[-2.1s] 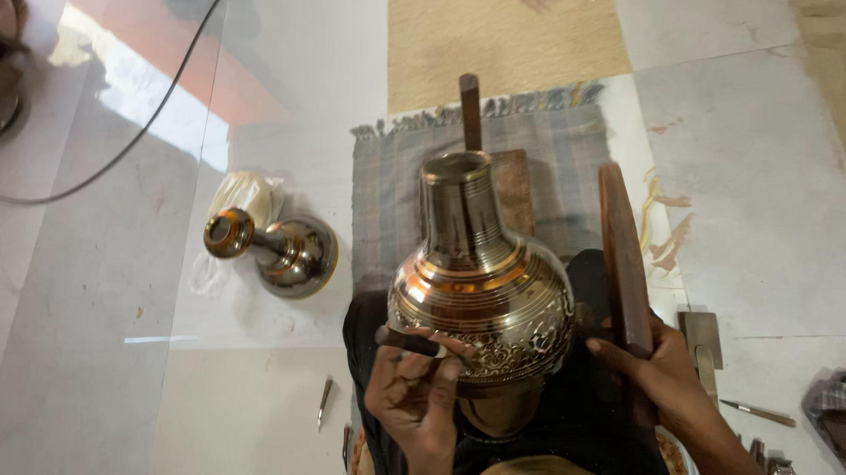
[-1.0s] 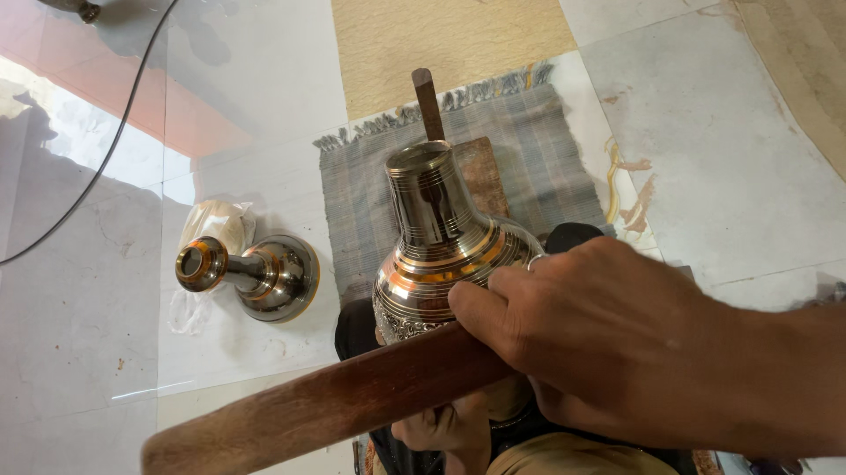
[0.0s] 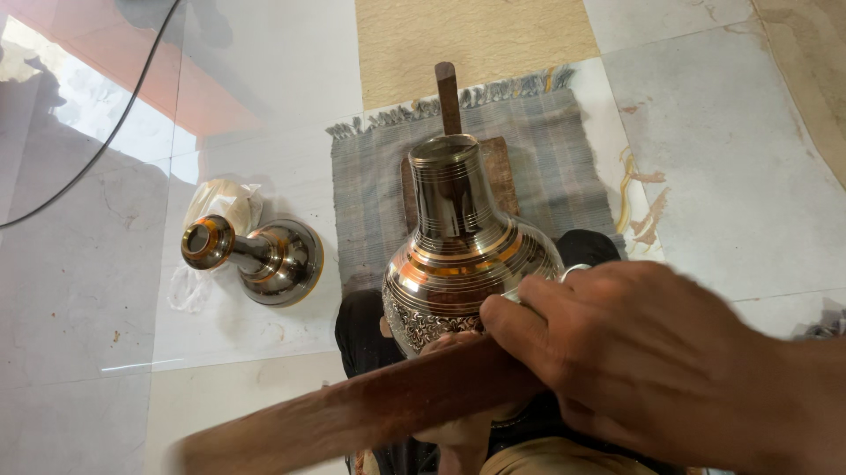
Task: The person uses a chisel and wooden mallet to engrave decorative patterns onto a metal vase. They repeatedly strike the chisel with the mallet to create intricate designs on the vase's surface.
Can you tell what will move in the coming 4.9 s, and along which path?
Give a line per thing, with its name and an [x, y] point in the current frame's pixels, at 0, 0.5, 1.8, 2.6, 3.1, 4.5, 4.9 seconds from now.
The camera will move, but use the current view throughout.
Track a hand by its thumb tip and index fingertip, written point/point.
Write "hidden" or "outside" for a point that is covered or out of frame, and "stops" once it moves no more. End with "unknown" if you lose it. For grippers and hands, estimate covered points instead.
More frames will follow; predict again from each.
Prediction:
flat wooden mallet: [383, 404] [444, 360] [497, 328] [470, 302] [470, 269] [432, 298] [449, 281]
left hand: [471, 358]/[469, 340] [454, 357]/[453, 339] [455, 353]/[468, 337] [445, 334]/[447, 316] [438, 322]/[437, 307] [439, 344]/[443, 306] [440, 337]/[441, 293]
right hand: [544, 363]/[512, 312] [593, 350]/[567, 307] [640, 322]/[611, 281] [619, 301]/[587, 259] [623, 303]/[602, 261] [583, 311]/[557, 262] [600, 314]/[584, 276]

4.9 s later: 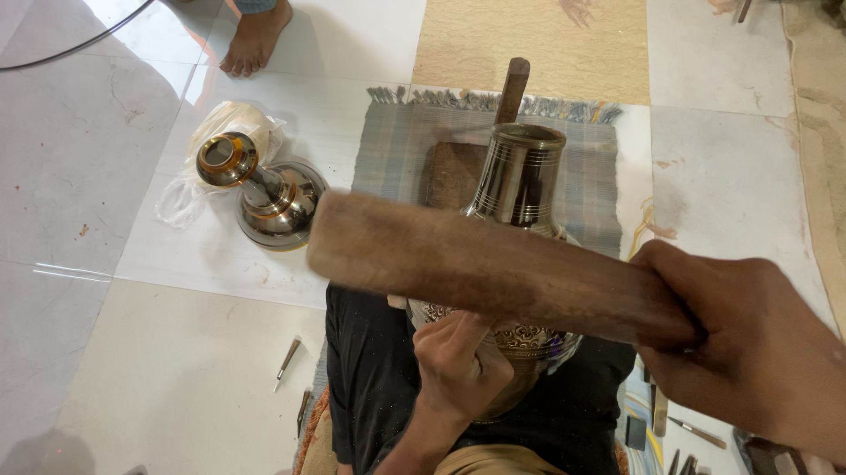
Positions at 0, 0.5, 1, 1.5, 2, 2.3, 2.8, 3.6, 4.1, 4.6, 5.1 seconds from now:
flat wooden mallet: [502, 272] [536, 292] [553, 300] [593, 262] [566, 240] [557, 268] [576, 263] [554, 262] [557, 285] [598, 280] [595, 291]
small dark-handled chisel: hidden hidden hidden [522, 297] [527, 306] [496, 279] [530, 294] [526, 295] [523, 304] [536, 304] [536, 305]
left hand: [474, 323]/[497, 280] [480, 334]/[510, 304] [487, 328]/[516, 313] [494, 302]/[514, 280] [493, 312]/[517, 287] [503, 294]/[500, 263] [486, 304]/[524, 274] [479, 315]/[524, 274] [479, 324]/[526, 272] [477, 331]/[528, 281] [474, 322]/[535, 285]
right hand: [654, 347]/[647, 306] [676, 351]/[665, 308] [683, 367]/[673, 324] [673, 343]/[672, 299] [657, 320]/[662, 279] [633, 341]/[642, 314] [611, 342]/[615, 307] [658, 347]/[664, 313] [683, 365]/[674, 323] [655, 367]/[658, 325] [663, 370]/[669, 345]

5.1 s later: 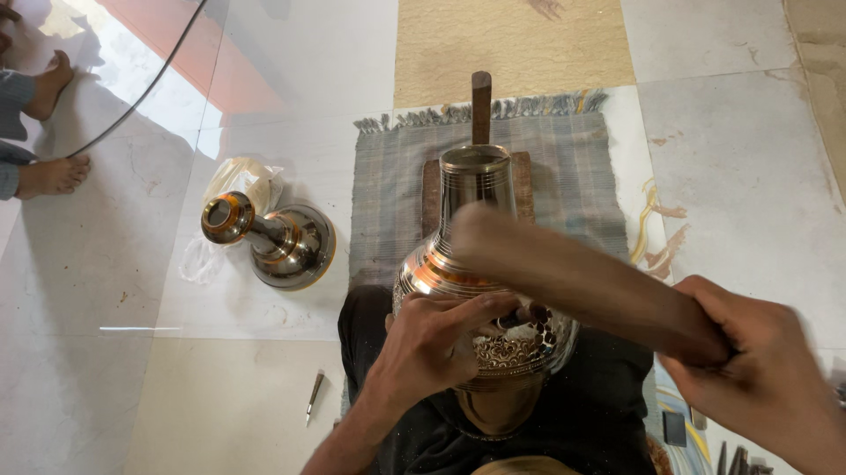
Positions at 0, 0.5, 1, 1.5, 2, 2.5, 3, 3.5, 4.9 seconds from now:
flat wooden mallet: [588, 286] [583, 295] [595, 231] [559, 263] [601, 283] [572, 287] [589, 246] [575, 277] [654, 338]
small dark-handled chisel: [516, 317] [516, 318] [508, 298] [499, 295] [523, 306] [513, 308] [517, 307] hidden [537, 322]
left hand: [460, 341]/[509, 297] [478, 336]/[520, 303] [464, 316]/[500, 276] [469, 306]/[493, 277] [464, 319]/[519, 281] [457, 316]/[506, 290] [461, 324]/[511, 283] [462, 320]/[519, 288] [477, 331]/[538, 308]
right hand: [670, 359]/[672, 331] [665, 365]/[665, 339] [654, 312]/[647, 284] [686, 342]/[677, 308] [604, 359]/[617, 339] [666, 353]/[666, 319] [630, 332]/[651, 317] [643, 352]/[647, 325] [683, 409]/[679, 366]

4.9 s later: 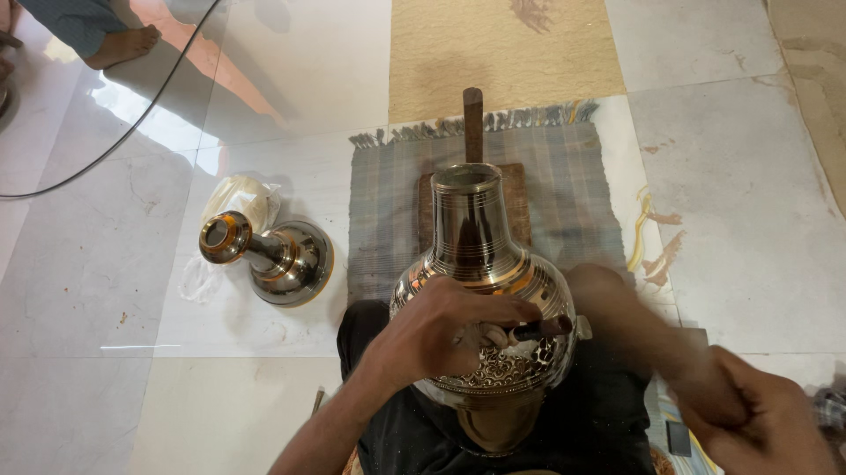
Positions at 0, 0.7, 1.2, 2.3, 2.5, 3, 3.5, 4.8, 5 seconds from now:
flat wooden mallet: [657, 343] [658, 323] [665, 328] [708, 344] [747, 356] [634, 366] [700, 392] [715, 408] [741, 405]
small dark-handled chisel: [534, 330] [534, 316] [524, 305] [559, 339] [561, 343] [554, 348] [564, 356] [577, 363] [571, 362]
left hand: [475, 340]/[534, 316] [477, 319]/[530, 297] [514, 331]/[532, 287] [492, 338]/[563, 327] [489, 345]/[566, 329] [493, 342]/[565, 338] [505, 347]/[572, 341] stops
right hand: [689, 415]/[683, 371] [713, 391]/[691, 329] [620, 415]/[637, 400] [663, 418]/[678, 393] [666, 416]/[684, 398] [649, 423]/[667, 402] [647, 436]/[664, 398] [642, 431]/[665, 422] [640, 426]/[667, 415]

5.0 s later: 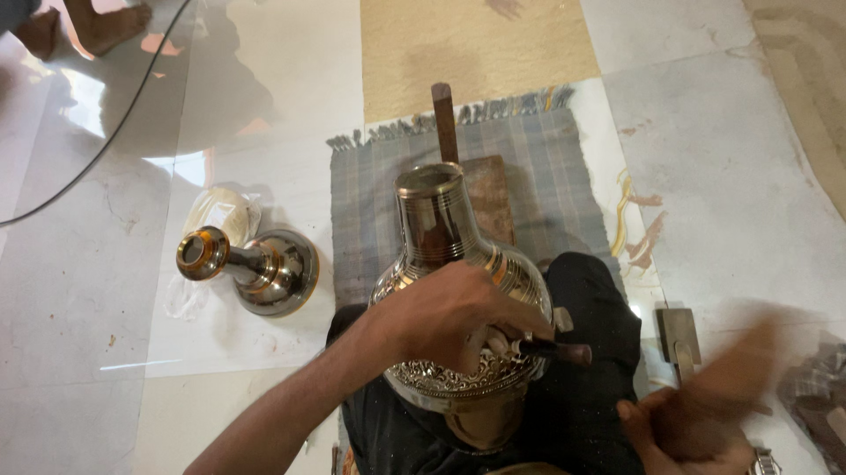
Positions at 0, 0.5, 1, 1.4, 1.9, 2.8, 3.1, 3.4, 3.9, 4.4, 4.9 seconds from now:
flat wooden mallet: [724, 377] [618, 353] [655, 341] [610, 342] [720, 368] [623, 347] [733, 401] [625, 381] [655, 372] [709, 449] [606, 360]
small dark-handled chisel: [547, 350] [536, 327] [543, 336] [535, 340] [538, 348] [545, 348] [548, 354] [548, 360] [555, 351] [547, 355] [549, 306]
left hand: [479, 344]/[550, 334] [476, 327]/[547, 309] [485, 332]/[558, 326] [484, 332]/[560, 334] [471, 342]/[542, 330] [479, 325]/[550, 331] [490, 331]/[554, 333] [504, 337]/[557, 346] [504, 321]/[561, 326] [487, 320]/[544, 330] [523, 320]/[543, 302]
right hand: [628, 406]/[653, 393] [605, 416]/[621, 386] [605, 404]/[627, 393] [619, 400]/[638, 372] [613, 410]/[625, 387] [604, 391]/[620, 402] [605, 402]/[620, 407] [600, 395]/[614, 419] [585, 412]/[599, 407] [598, 399]/[617, 401] [575, 413]/[587, 405]

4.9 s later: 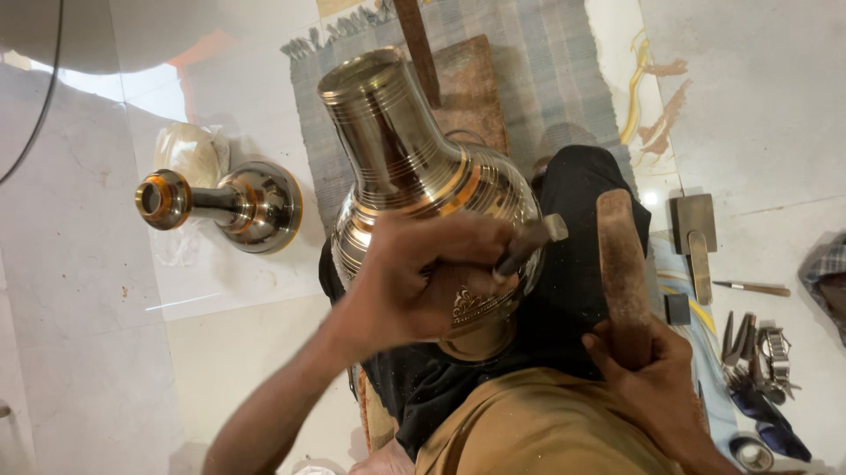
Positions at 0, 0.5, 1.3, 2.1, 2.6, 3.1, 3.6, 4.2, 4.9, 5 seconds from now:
flat wooden mallet: [623, 277] [595, 271] [598, 319] [789, 272] [688, 278] [562, 287] [608, 289] [598, 277] [500, 311] [484, 328]
small dark-handled chisel: [521, 249] [549, 305] hidden [533, 294] [536, 302] [539, 307] [543, 311] [480, 288] hidden hidden
left hand: [492, 269]/[509, 247] [502, 314]/[538, 272] [502, 315]/[538, 294] [472, 297]/[519, 274] [471, 310]/[513, 282] [468, 319]/[506, 303] [468, 321]/[523, 286] [475, 291]/[483, 278] [468, 311]/[460, 289] [484, 311]/[468, 287]
right hand: [588, 339]/[602, 328] [588, 339]/[615, 335] [629, 362]/[644, 341] [645, 332]/[664, 316] [643, 349]/[642, 321] [638, 351]/[644, 308] [622, 351]/[628, 314] [612, 347]/[623, 320] [648, 348]/[635, 292] [654, 335]/[649, 289]

